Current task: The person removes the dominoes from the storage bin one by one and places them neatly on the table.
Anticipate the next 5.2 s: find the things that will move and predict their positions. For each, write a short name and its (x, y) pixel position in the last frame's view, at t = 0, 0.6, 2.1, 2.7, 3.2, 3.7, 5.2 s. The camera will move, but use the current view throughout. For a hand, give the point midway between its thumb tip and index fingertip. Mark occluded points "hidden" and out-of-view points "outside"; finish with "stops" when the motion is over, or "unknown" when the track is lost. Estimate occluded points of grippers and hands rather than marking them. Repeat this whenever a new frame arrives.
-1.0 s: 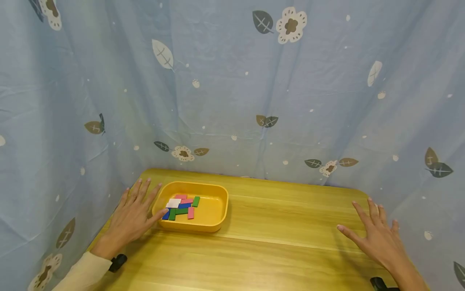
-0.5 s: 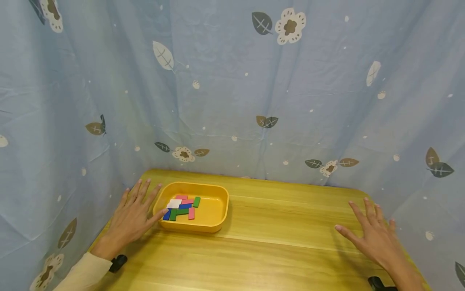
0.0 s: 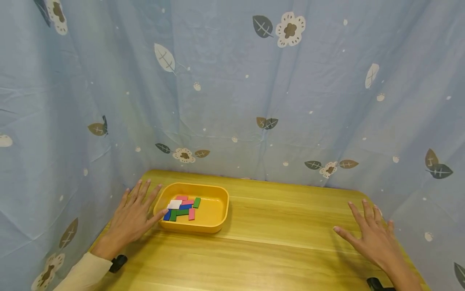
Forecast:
right hand: (342, 214) (334, 217) (281, 213) (261, 199) (230, 194) (206, 196) (189, 215)

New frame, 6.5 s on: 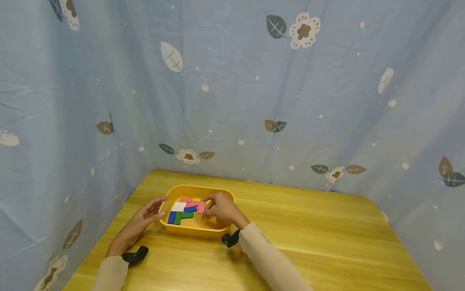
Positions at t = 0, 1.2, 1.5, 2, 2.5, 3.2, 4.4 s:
pink domino: (201, 207) (233, 201) (242, 198) (258, 198) (272, 199) (275, 202) (275, 205)
right hand: (200, 209) (229, 202) (239, 199) (256, 198) (271, 200) (274, 203) (272, 199)

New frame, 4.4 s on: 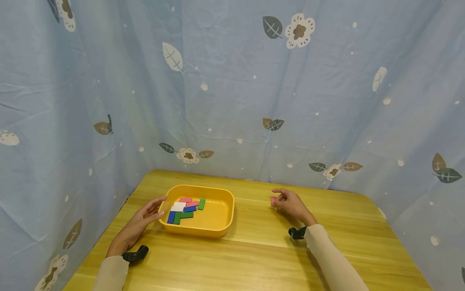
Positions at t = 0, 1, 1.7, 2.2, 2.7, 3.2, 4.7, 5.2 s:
green domino: (201, 205) (201, 205) (201, 205) (201, 205) (201, 205) (200, 204) (201, 204) (205, 196)
right hand: (270, 197) (237, 189) (210, 197) (199, 202) (197, 203) (199, 203) (199, 205) (202, 197)

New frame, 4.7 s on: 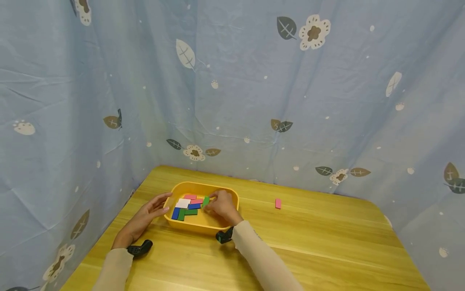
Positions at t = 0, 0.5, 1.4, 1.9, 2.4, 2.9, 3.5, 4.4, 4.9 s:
green domino: (206, 202) (211, 194) (249, 194) (267, 195) (285, 198) (291, 204) stops
right hand: (204, 203) (208, 195) (246, 195) (265, 195) (283, 199) (289, 204) (288, 205) (288, 206) (285, 199)

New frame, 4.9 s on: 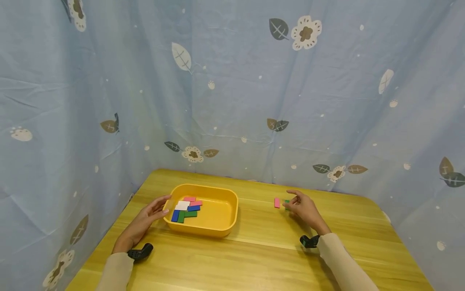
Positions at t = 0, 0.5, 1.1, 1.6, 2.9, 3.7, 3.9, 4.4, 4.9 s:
right hand: (283, 198) (266, 189) (240, 181) (218, 178) (192, 188) (190, 199) (190, 200) (195, 201) (198, 207)

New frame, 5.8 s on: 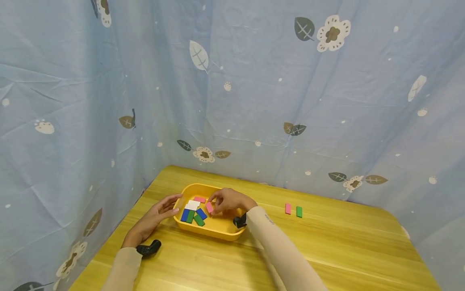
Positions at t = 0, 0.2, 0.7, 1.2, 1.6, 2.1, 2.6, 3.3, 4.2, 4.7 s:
pink domino: (210, 208) (212, 203) (227, 195) (252, 193) (269, 198) (292, 204) (309, 212) stops
right hand: (208, 209) (210, 204) (225, 197) (249, 195) (266, 199) (290, 204) (307, 212) (312, 215) (311, 215) (309, 204)

